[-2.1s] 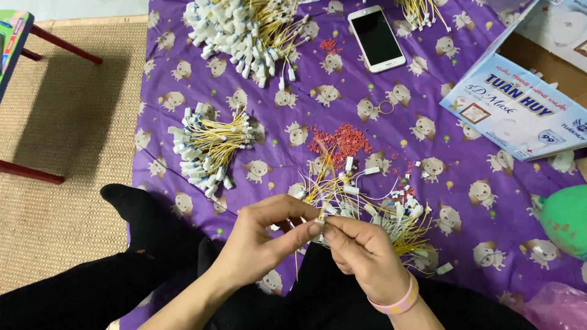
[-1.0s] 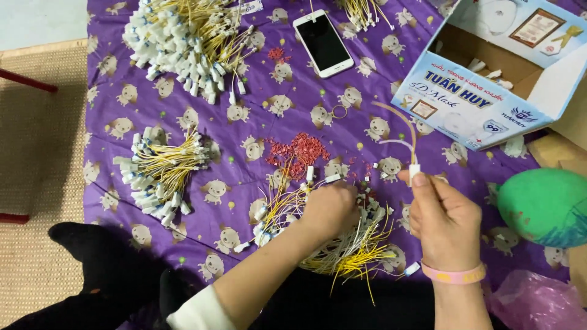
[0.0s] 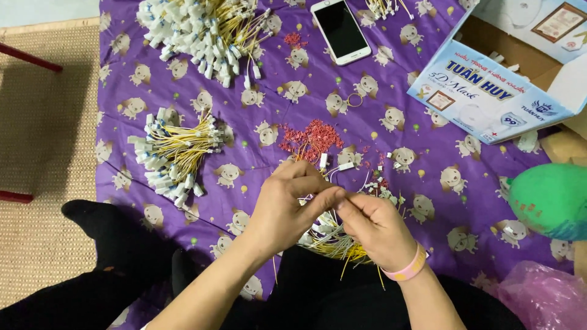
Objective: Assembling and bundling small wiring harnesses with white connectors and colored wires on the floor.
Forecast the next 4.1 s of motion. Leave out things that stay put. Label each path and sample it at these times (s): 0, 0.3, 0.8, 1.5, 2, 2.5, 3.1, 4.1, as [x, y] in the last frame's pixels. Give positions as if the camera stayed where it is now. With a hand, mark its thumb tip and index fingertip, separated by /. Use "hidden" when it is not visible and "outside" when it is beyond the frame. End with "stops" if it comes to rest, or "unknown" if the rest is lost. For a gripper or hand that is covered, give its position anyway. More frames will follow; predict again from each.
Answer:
yellow and white wire harness: [339, 199] [346, 193] [334, 199] [325, 205] [332, 210] [332, 216] [322, 229] [318, 209]
left hand: [343, 197]/[332, 197] [339, 199]/[349, 187] [323, 209]/[330, 202] [317, 213]/[324, 204] [319, 215]/[324, 206] [319, 220]/[328, 213] [315, 230]/[314, 229] [305, 207]/[315, 206]
right hand: [342, 207]/[347, 228] [348, 201]/[341, 214] [341, 207]/[328, 220] [337, 212]/[325, 218] [348, 209]/[336, 217] [346, 213]/[332, 218] [332, 232]/[320, 234] [337, 211]/[340, 239]

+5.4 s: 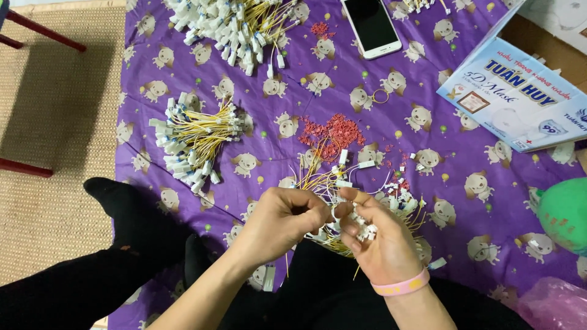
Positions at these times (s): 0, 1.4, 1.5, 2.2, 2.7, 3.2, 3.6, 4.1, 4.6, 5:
yellow and white wire harness: [272, 270] [284, 274] [286, 274] [281, 269] [340, 208] [371, 156] [313, 224] [298, 180] [328, 208] [324, 205]
yellow and white wire harness: hidden hidden hidden hidden hidden hidden [353, 188] [301, 232] [294, 271] [297, 274]
handful of small white connectors: [366, 230] hidden hidden hidden hidden [422, 214] [377, 233] [340, 253] hidden hidden
left hand: [324, 215]/[327, 225] [325, 222]/[328, 230] [326, 219]/[330, 228] [329, 212]/[328, 221] [337, 210]/[331, 222] [364, 167]/[359, 161] [329, 222]/[346, 205] [317, 186]/[323, 191] [342, 221]/[346, 237] [341, 219]/[347, 231]
right hand: [360, 210]/[343, 190] [357, 218]/[352, 205] [358, 218]/[354, 207] [357, 214]/[352, 201] [359, 212]/[354, 200] [440, 174]/[410, 177] [363, 202]/[357, 208] [306, 258]/[300, 252] [364, 210]/[354, 206] [357, 213]/[349, 214]

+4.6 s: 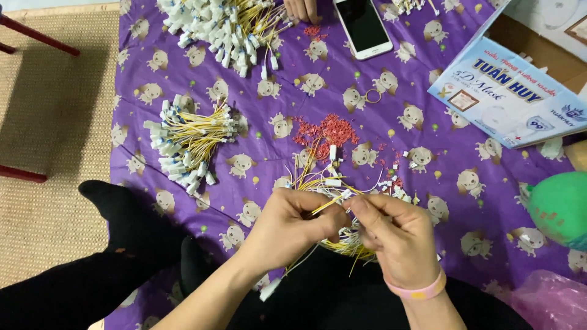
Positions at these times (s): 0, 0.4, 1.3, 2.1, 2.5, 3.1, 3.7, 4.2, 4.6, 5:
yellow and white wire harness: [325, 205] [320, 203] [313, 206] [301, 196] [307, 199] [305, 205] [310, 206] [303, 200] stops
yellow and white wire harness: [292, 269] [295, 272] [343, 216] [314, 230] [338, 212] [337, 216] [336, 216] [328, 221] [337, 221] [336, 220]
handful of small white connectors: hidden hidden hidden [358, 234] hidden hidden hidden [370, 242] hidden hidden
left hand: [339, 218]/[342, 234] [337, 216]/[344, 228] [335, 230]/[338, 232] [330, 215]/[320, 223] [333, 219]/[327, 228] [334, 223]/[327, 232] [335, 227]/[327, 236] [326, 227]/[320, 231] stops
right hand: [360, 207]/[350, 204] [353, 211]/[345, 212] [353, 204]/[347, 218] [349, 206]/[334, 190] [353, 207]/[344, 205] [349, 210]/[343, 214] [347, 209]/[342, 217] [354, 209]/[339, 195] [355, 219]/[350, 204] [350, 220]/[343, 207]

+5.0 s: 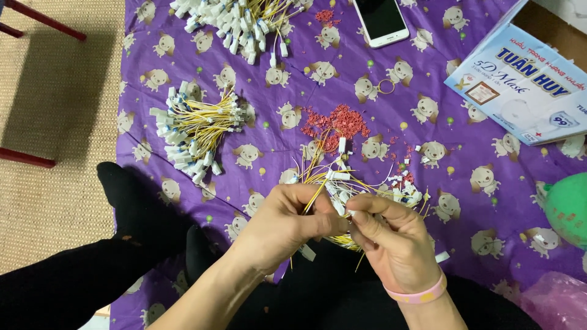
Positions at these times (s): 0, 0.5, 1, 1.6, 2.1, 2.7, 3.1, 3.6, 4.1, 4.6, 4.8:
yellow and white wire harness: [316, 196] [309, 195] [315, 197] [346, 134] [336, 224] [310, 183] [298, 166] [326, 202] [323, 202] [313, 196] [310, 196]
yellow and white wire harness: hidden hidden hidden hidden [366, 181] [349, 182] [306, 245] [298, 264] [299, 268] [289, 263] [291, 261]
handful of small white connectors: hidden hidden hidden [406, 220] [386, 237] [362, 247] [347, 253] [356, 245] [365, 237] [374, 230] [372, 241]
left hand: [338, 228]/[332, 227] [333, 224]/[329, 223] [333, 216]/[339, 224] [339, 147]/[332, 149] [348, 232]/[354, 200] [329, 197]/[333, 203] [324, 176]/[333, 176] [348, 228]/[351, 233] [345, 228]/[348, 235] [331, 219]/[337, 224] [334, 218]/[332, 228]
right hand: [360, 218]/[353, 204] [357, 219]/[348, 209] [363, 212]/[354, 197] [405, 179]/[382, 177] [372, 197]/[352, 191] [340, 219]/[333, 211] [314, 258]/[306, 253] [373, 208]/[362, 206] [359, 212]/[354, 211] [367, 210]/[344, 186] [356, 207]/[342, 196]

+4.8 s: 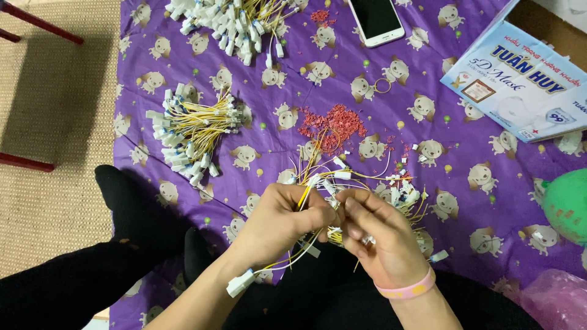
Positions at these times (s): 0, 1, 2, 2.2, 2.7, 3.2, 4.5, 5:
yellow and white wire harness: [305, 196] [311, 201] [305, 203] [306, 202] [308, 200] [309, 194] [281, 205] [267, 190]
handful of small white connectors: [369, 240] hidden [375, 243] [377, 245] [377, 244] hidden [381, 235] hidden
left hand: [328, 218]/[327, 228] [334, 225]/[337, 231] [331, 224]/[326, 236] [327, 228]/[327, 232] [328, 225]/[329, 231] [327, 222]/[330, 229] [283, 214]/[280, 209] [285, 212]/[285, 217]
right hand: [352, 206]/[338, 196] [350, 210]/[342, 215] [356, 209]/[340, 194] [358, 216]/[350, 206] [358, 220]/[354, 206] [352, 221]/[347, 213] [365, 196]/[347, 196] [324, 214]/[308, 220]

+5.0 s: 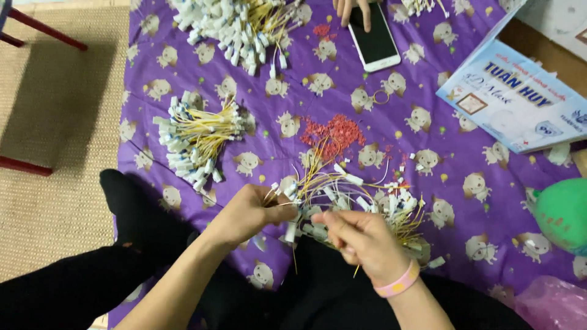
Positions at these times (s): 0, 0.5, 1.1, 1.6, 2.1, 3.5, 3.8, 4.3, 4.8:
yellow and white wire harness: [275, 192] [283, 193] [268, 174] [305, 202] [306, 202] [304, 199] [305, 203] [301, 201] [300, 200]
yellow and white wire harness: [293, 218] [324, 217] [303, 234] [306, 255] [314, 248] [333, 214] [333, 214] [322, 210] [325, 209]
handful of small white connectors: hidden hidden [332, 256] hidden hidden hidden hidden [370, 241] [376, 244]
left hand: [292, 214]/[292, 219] [319, 209]/[315, 223] [302, 175]/[307, 183] [339, 224]/[342, 230] [340, 224]/[345, 230] [332, 224]/[334, 233] [336, 223]/[338, 234] [328, 223]/[325, 232] [329, 222]/[328, 229]
right hand: [329, 217]/[314, 222] [327, 232]/[326, 236] [297, 271]/[306, 272] [364, 211]/[357, 207] [359, 210]/[353, 220] [358, 213]/[345, 213] [355, 214]/[349, 219] [360, 207]/[339, 196] [364, 206]/[348, 199]

